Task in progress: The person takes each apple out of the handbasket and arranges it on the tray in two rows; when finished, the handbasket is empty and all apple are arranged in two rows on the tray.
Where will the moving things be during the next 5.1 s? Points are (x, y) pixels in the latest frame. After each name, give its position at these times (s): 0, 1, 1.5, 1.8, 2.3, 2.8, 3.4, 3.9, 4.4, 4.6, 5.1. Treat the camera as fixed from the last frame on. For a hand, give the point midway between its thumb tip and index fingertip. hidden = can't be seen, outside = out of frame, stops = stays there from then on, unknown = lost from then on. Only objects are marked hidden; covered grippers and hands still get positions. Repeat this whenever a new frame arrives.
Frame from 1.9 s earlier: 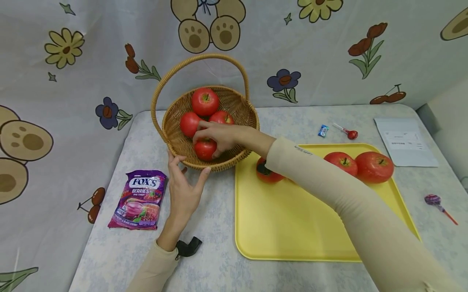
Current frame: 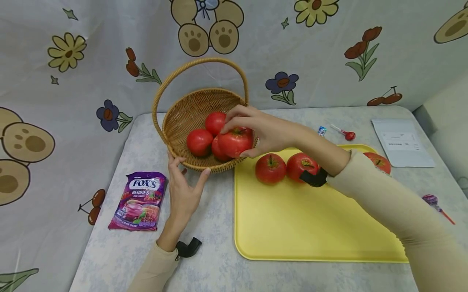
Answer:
red apple: (235, 142) (280, 197) (278, 205) stops
right hand: (235, 145) (282, 205) (279, 214) (280, 216) (280, 215) (273, 192) (226, 137) (217, 124) (215, 126) stops

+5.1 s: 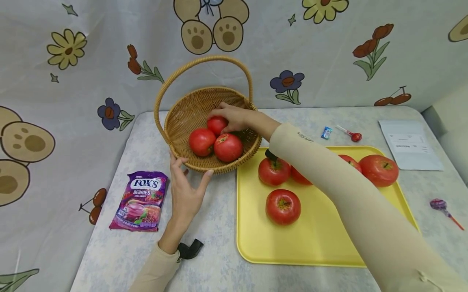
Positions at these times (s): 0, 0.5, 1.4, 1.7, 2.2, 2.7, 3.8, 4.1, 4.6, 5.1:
red apple: (217, 125) (218, 122) (229, 120) (243, 131) (283, 148) (313, 171) (319, 208) stops
right hand: (217, 127) (217, 125) (228, 121) (244, 133) (285, 155) (317, 176) (318, 214) (315, 214) (315, 213) (309, 186)

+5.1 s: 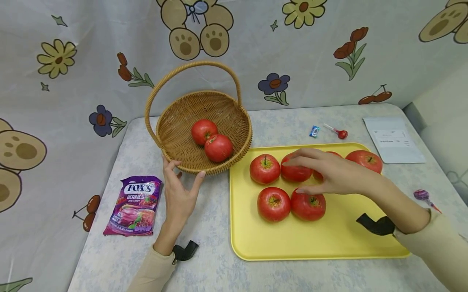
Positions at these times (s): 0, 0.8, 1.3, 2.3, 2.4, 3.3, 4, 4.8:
red apple: (204, 132) (204, 132) (204, 132) (202, 130) (202, 130) (196, 133) (197, 131) (207, 119)
right hand: (295, 181) (232, 142) (208, 138) (200, 137) (200, 136) (193, 136) (194, 133) (204, 125)

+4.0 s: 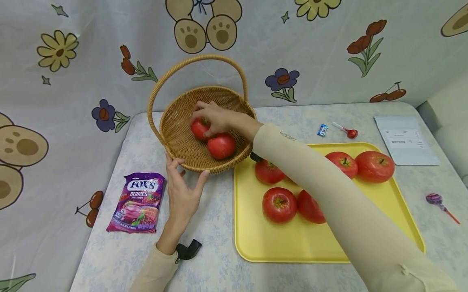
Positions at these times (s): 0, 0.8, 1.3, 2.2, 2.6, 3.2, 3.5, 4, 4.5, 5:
red apple: (202, 128) (213, 117) (265, 128) (355, 188) (358, 201) (356, 205) (357, 206) (355, 211) stops
right hand: (198, 131) (210, 123) (267, 138) (355, 198) (354, 211) (351, 212) (351, 212) (350, 205) (308, 178) (251, 154)

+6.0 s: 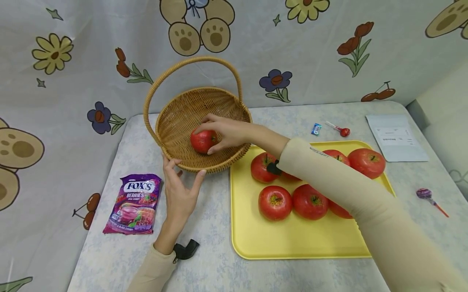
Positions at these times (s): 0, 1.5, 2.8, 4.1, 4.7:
red apple: (203, 140) (198, 138) (200, 141) (256, 122) (321, 149)
right hand: (203, 144) (199, 141) (199, 144) (256, 126) (323, 153)

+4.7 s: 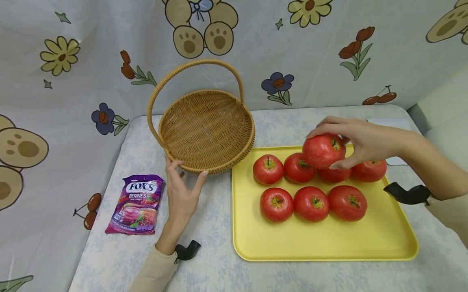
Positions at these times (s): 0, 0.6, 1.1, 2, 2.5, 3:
red apple: (323, 151) (364, 173) (388, 195) (386, 203) stops
right hand: (325, 155) (363, 177) (385, 196) (381, 203) stops

